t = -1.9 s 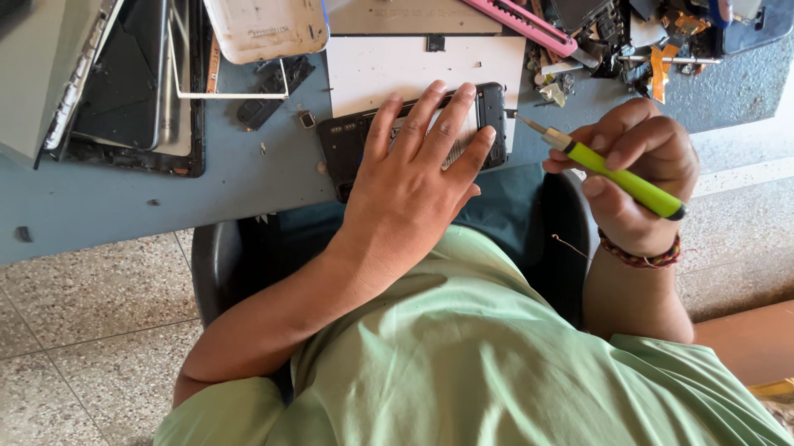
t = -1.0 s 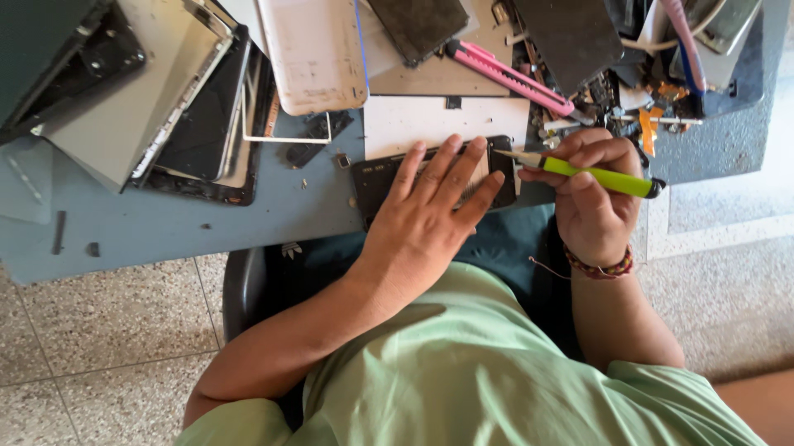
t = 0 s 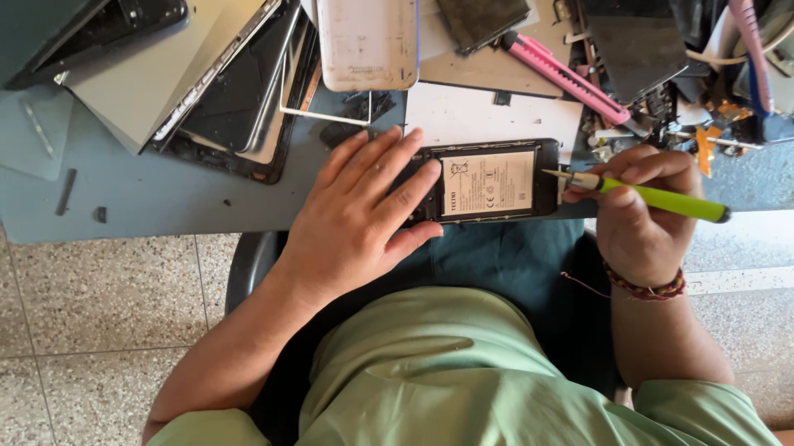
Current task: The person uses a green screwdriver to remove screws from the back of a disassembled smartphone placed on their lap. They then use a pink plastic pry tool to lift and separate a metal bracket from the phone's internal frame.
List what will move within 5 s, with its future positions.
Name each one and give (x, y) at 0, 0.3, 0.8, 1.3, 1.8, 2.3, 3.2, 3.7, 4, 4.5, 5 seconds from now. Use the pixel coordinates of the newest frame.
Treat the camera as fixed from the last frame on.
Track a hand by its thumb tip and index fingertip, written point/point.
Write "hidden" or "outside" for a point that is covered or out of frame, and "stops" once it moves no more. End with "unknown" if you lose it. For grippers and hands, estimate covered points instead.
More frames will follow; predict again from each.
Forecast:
green screwdriver: (640, 195) (649, 199) (547, 253) (523, 232) (523, 230) (608, 208) (693, 165) (562, 119) (564, 103) (465, 200) (527, 212)
opened black smartphone with white battery: (471, 182) (475, 181) (487, 169) (492, 169) (492, 168) (491, 185) (498, 184) (496, 180) (497, 181) (492, 183) (492, 175)
left hand: (439, 232)/(433, 167) (430, 238)/(421, 177) (445, 231)/(430, 176) (447, 233)/(425, 188) (445, 232)/(424, 188) (441, 246)/(424, 199) (445, 237)/(431, 189) (444, 227)/(414, 206) (436, 204)/(407, 203) (408, 185)/(413, 166) (411, 199)/(431, 176)
right hand: (623, 191)/(630, 184) (630, 195)/(646, 185) (514, 248)/(539, 238) (487, 227)/(509, 219) (492, 224)/(516, 216) (598, 224)/(619, 178) (639, 144)/(632, 137) (556, 111)/(518, 92) (542, 107)/(526, 94) (476, 195)/(437, 178) (512, 195)/(483, 179)

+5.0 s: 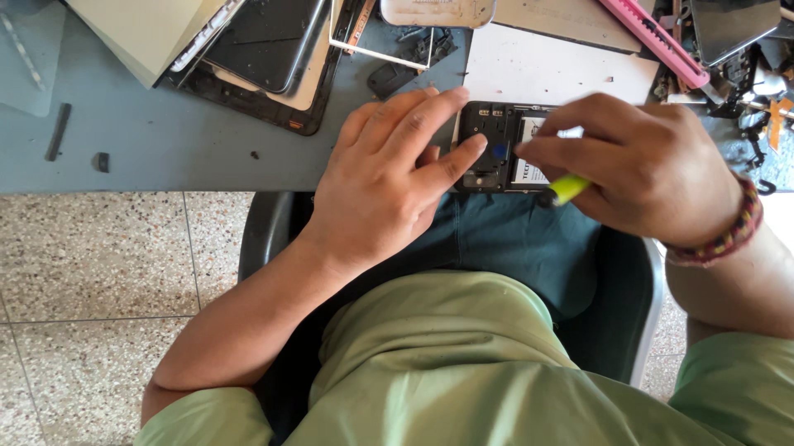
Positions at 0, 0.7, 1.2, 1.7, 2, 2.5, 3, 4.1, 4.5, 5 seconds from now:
green screwdriver: (572, 186) (596, 197) (600, 193) (597, 186) (596, 185) (692, 196) (595, 120) (569, 108) (583, 141) (614, 115)
left hand: (446, 167)/(473, 142) (437, 166)/(458, 145) (435, 163)/(447, 155) (444, 165)/(449, 157) (443, 165)/(461, 150) (436, 167)/(473, 156) (448, 172)/(479, 155) (464, 174)/(482, 152) stops
right hand: (553, 168)/(528, 148) (560, 173)/(560, 155) (554, 166)/(561, 150) (555, 164)/(558, 146) (556, 166)/(558, 147) (666, 167)/(684, 152) (552, 136)/(641, 83) (526, 138)/(567, 90) (548, 156)/(603, 106) (606, 127)/(665, 80)

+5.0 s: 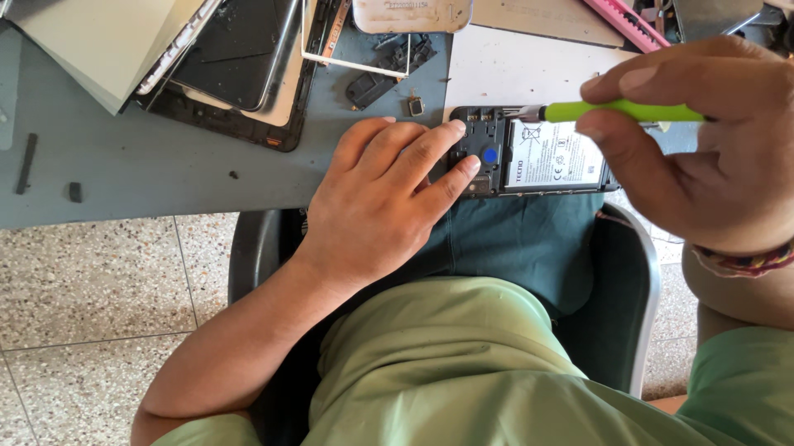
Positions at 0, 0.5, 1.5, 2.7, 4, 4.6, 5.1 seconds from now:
green screwdriver: (602, 111) (572, 113) (586, 95) (583, 167) (582, 165) (599, 184) (584, 194)
right hand: (594, 123)/(652, 74) (585, 130)/(615, 98) (566, 130)/(587, 76) (570, 184)/(609, 140) (557, 181)/(601, 146) (573, 202)/(606, 199) (563, 203)/(610, 173)

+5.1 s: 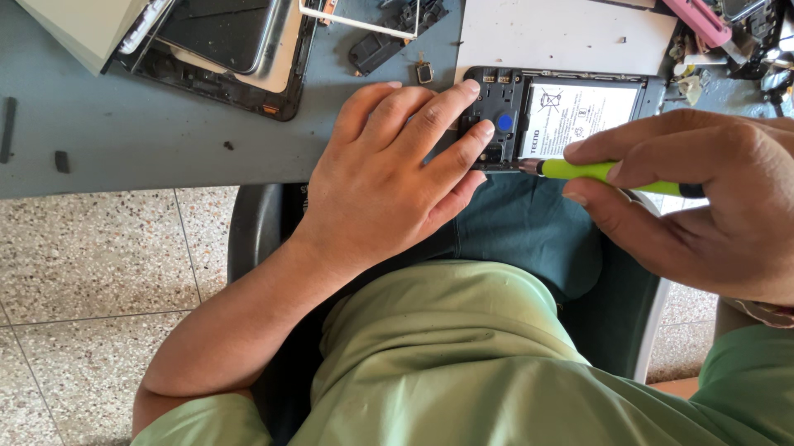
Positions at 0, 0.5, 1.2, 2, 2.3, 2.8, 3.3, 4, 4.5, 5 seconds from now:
green screwdriver: (602, 173) (600, 175) (588, 188) (584, 185) (580, 195) (571, 185) (562, 187) (561, 186) (604, 199) (627, 191)
right hand: (577, 183)/(631, 150) (566, 189)/(617, 150) (582, 217)/(601, 198) (567, 203)/(603, 192) (564, 221)/(603, 198) (554, 215)/(594, 184) (560, 215)/(584, 187) (560, 211)/(579, 187) (590, 215)/(627, 195) (615, 208)/(656, 189)

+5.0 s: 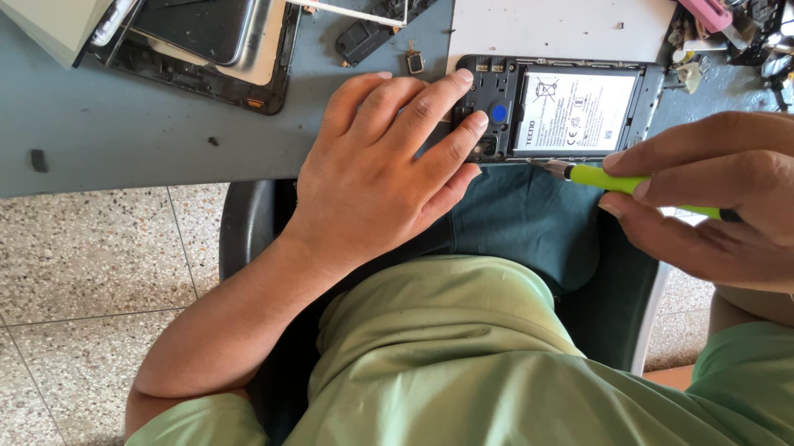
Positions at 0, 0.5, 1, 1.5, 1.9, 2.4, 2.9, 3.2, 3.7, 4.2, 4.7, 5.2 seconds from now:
green screwdriver: (624, 183) (631, 178) (618, 175) (638, 171) (670, 180) (669, 179) (644, 186) (646, 180) (649, 176) (686, 179) (690, 178) (681, 186)
right hand: (612, 200)/(654, 180) (617, 197)/(650, 177) (614, 197)/(637, 179) (626, 188)/(651, 176) (647, 197)/(676, 172) (637, 198)/(669, 167) (633, 209)/(653, 188) (623, 196)/(663, 161) (617, 197)/(649, 158) (656, 199)/(702, 170) (661, 201)/(698, 182) (675, 210)/(694, 198)

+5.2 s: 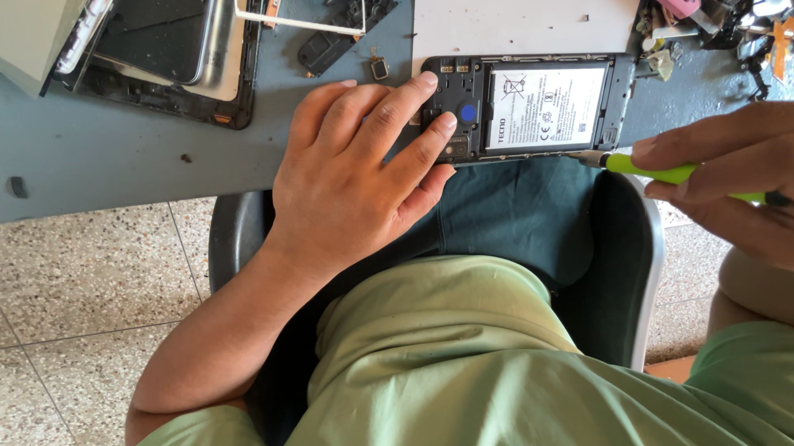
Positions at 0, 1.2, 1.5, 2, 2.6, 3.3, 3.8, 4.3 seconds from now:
green screwdriver: (670, 173) (675, 169) (677, 166) (715, 125) (709, 122) (701, 127) (716, 76) (709, 93)
opened black smartphone with white battery: (527, 108) (528, 107) (528, 107) (526, 108) (525, 107) (526, 108) (521, 114) (517, 120)
right hand: (666, 198)/(683, 185) (651, 194)/(664, 166) (650, 192)/(662, 154) (707, 128)/(703, 129) (689, 121)/(690, 122) (681, 139)/(682, 128) (719, 97)/(725, 73) (701, 110)/(703, 88)

